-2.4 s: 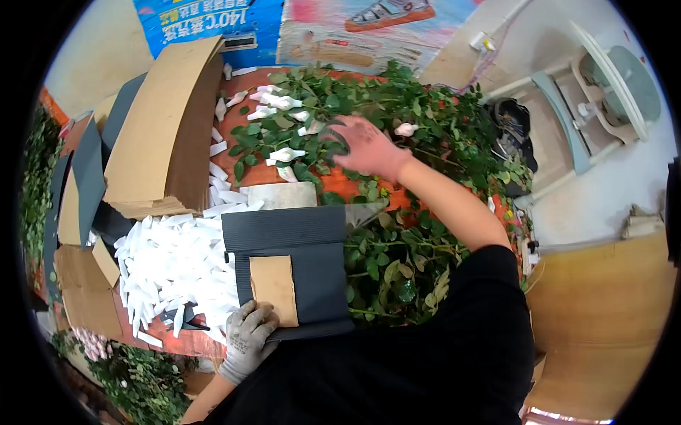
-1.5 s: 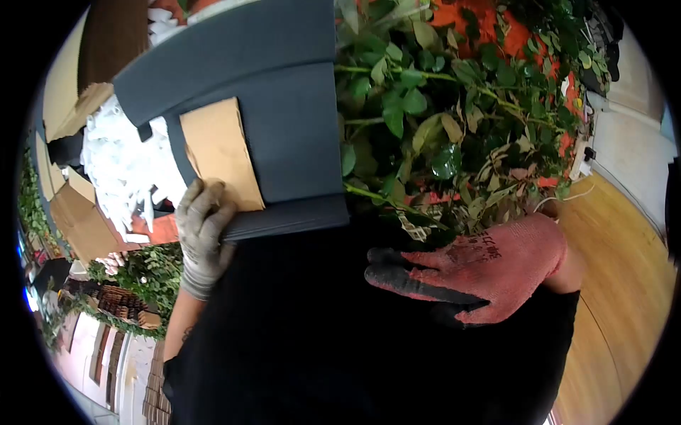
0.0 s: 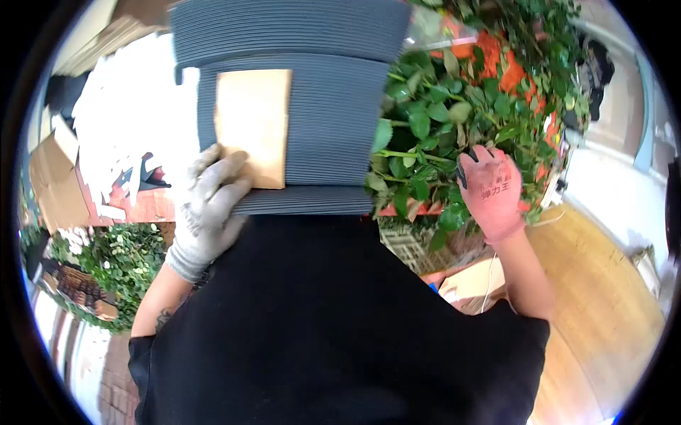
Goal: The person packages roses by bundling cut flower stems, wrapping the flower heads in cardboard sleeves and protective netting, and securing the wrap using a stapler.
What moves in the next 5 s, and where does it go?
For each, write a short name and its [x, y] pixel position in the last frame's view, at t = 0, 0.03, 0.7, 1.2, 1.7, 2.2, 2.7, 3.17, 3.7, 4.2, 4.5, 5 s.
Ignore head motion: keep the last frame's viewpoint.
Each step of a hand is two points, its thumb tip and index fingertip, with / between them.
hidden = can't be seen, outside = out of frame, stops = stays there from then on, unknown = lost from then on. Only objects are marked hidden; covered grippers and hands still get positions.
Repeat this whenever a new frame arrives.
roses in black corrugated wrap with cardboard patch: [298, 122] [297, 120] [326, 82] [318, 100] [336, 98] [282, 121] [283, 126] [289, 127] [287, 123] [291, 119] [282, 125] [254, 166]
left hand: [237, 208]/[244, 181] [236, 209]/[243, 182] [183, 263]/[185, 258] [162, 221]/[163, 216] [170, 199]/[162, 185] [176, 174]/[168, 134] [206, 142]/[200, 144] [203, 132]/[205, 141] [189, 76]/[197, 65] [210, 81]/[208, 68] [210, 77]/[207, 57] [126, 174]/[183, 155]
right hand: [468, 177]/[467, 163] [464, 175]/[465, 159] [467, 166]/[480, 146] [459, 164]/[472, 154] [469, 177]/[479, 169] [478, 183]/[496, 168] [366, 151]/[383, 108] [390, 173]/[399, 138] [189, 133]/[174, 122] [181, 130]/[186, 118] [170, 176]/[168, 157] [564, 241]/[586, 196]

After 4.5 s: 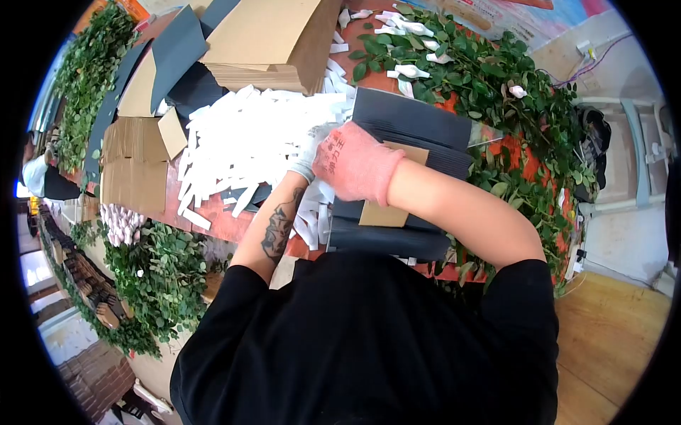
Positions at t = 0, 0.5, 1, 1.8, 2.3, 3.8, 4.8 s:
black plier stapler: [245, 198] [245, 198] [245, 198] [245, 198] [245, 198] [245, 198] [294, 121]
left hand: [347, 142]/[345, 128] [326, 159]/[352, 173] [344, 221]/[348, 219] [333, 191]/[364, 189] [338, 191]/[366, 188] [304, 180]/[310, 169] [286, 123]/[271, 94]
right hand: [339, 181]/[336, 171] [543, 186]/[541, 165] [402, 207]/[398, 187] [389, 201]/[392, 201] [405, 218]/[400, 198] [382, 206]/[378, 164] [375, 204]/[377, 164]

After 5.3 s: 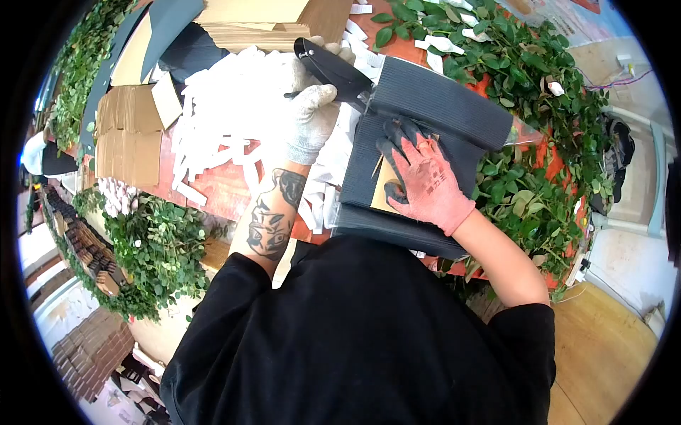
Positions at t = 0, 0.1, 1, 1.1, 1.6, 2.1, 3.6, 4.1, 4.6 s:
roses in black corrugated wrap with cardboard patch: [420, 165] [421, 165] [419, 173] [421, 178] [421, 175] [429, 197] [442, 168] [434, 168] [412, 180]
black plier stapler: [332, 74] [334, 73] [239, 173] [211, 201] [222, 165] [232, 167] stops
handful of loose roses with netted heads: [502, 37] [502, 37] [502, 37] [502, 37] [502, 37] [502, 37] outside [500, 26] [500, 26]
left hand: [331, 90]/[320, 42] [335, 87]/[325, 42] [258, 194]/[273, 155] [248, 211]/[259, 182] [252, 177]/[266, 149] [248, 193]/[247, 167] [393, 170]/[415, 155] [375, 214]/[394, 204] [285, 290]/[292, 289]
right hand: [390, 195]/[394, 150] [391, 193]/[396, 149] [404, 198]/[411, 149] [410, 208]/[416, 156] [395, 209]/[403, 163] [453, 261]/[502, 217] outside [547, 106]/[565, 70] [431, 353]/[434, 326]

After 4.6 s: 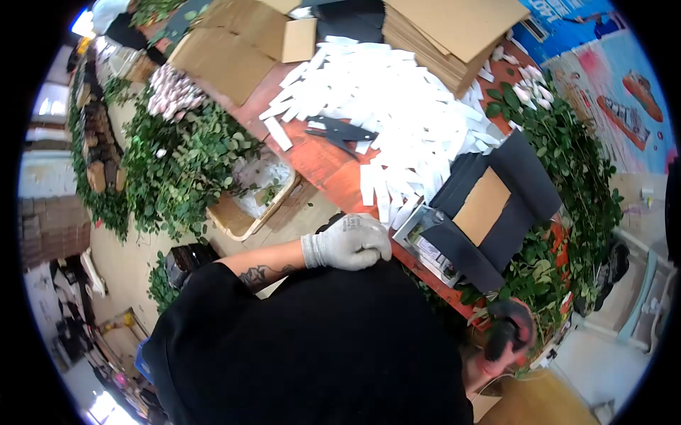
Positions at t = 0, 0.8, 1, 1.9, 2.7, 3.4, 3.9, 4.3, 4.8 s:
large tied bundle of netted roses: [202, 165] [202, 165] [202, 165] [198, 165] [193, 168] [182, 184] [207, 180] [197, 187] [199, 189]
left hand: [376, 256]/[382, 258] [260, 324]/[259, 322] [230, 317]/[234, 314] [282, 342]/[284, 339] [304, 329]/[300, 324] [303, 325]/[300, 321] [296, 328]/[295, 324] [268, 327]/[267, 323] [237, 341]/[239, 338]
right hand: [504, 328]/[505, 310] [296, 303]/[284, 286] [219, 259]/[213, 249] [197, 137]/[197, 140] [191, 140]/[194, 138] [171, 159]/[174, 161] [212, 157]/[216, 154] [210, 177]/[205, 171] [187, 271]/[190, 264]

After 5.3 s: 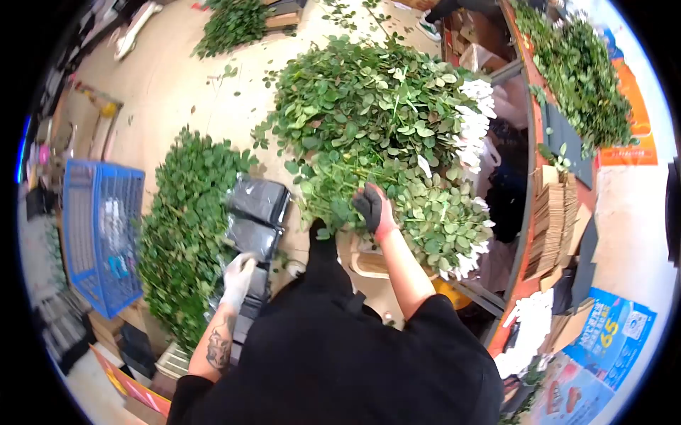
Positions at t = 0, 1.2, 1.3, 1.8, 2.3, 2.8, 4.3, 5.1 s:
large tied bundle of netted roses: [399, 212] [410, 207] [411, 206] [413, 201] [409, 206] [390, 213] [394, 224] [362, 227]
large dark-leaved rose bundle with green tie: [383, 106] [409, 106] [412, 106] [426, 99] [428, 108] [417, 112] [429, 174] [429, 174]
left hand: [253, 261]/[253, 257] [401, 101]/[399, 104] [405, 97]/[405, 100] [426, 85]/[427, 86] [432, 88]/[433, 91] [424, 79]/[421, 85] [340, 256]/[350, 265] [317, 270]/[338, 264]
right hand: [372, 189]/[368, 185] [445, 207]/[448, 209] [444, 206]/[448, 208] [444, 207]/[447, 208] [442, 224]/[446, 222] [423, 236]/[426, 236] [433, 223]/[437, 231] [442, 273]/[440, 278]

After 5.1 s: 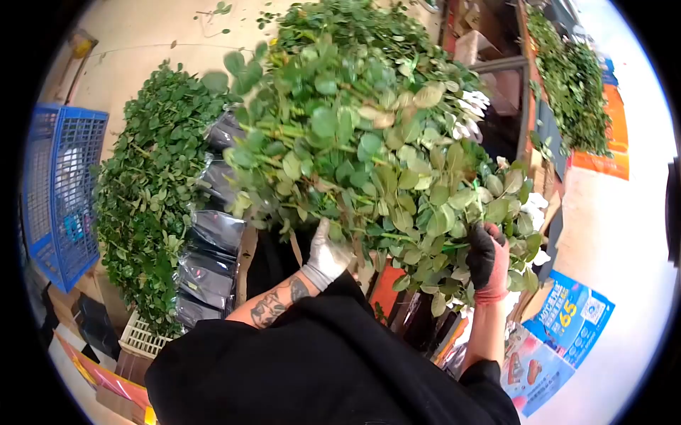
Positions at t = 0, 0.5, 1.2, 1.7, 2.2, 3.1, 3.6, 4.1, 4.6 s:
large tied bundle of netted roses: [383, 170] [521, 239] [477, 182] [336, 155] [254, 204] hidden [568, 418] [540, 402] [524, 378]
left hand: [325, 217]/[346, 212] [367, 254]/[386, 215] [513, 242]/[509, 194] [382, 261]/[398, 272] [281, 254]/[297, 231] [467, 423]/[501, 380] [557, 385]/[565, 374] [536, 393]/[540, 388] [521, 374]/[519, 375]
right hand: [479, 224]/[475, 230] [588, 293]/[575, 299] [530, 179]/[532, 184] [417, 132]/[419, 138] [333, 188]/[345, 206] unknown

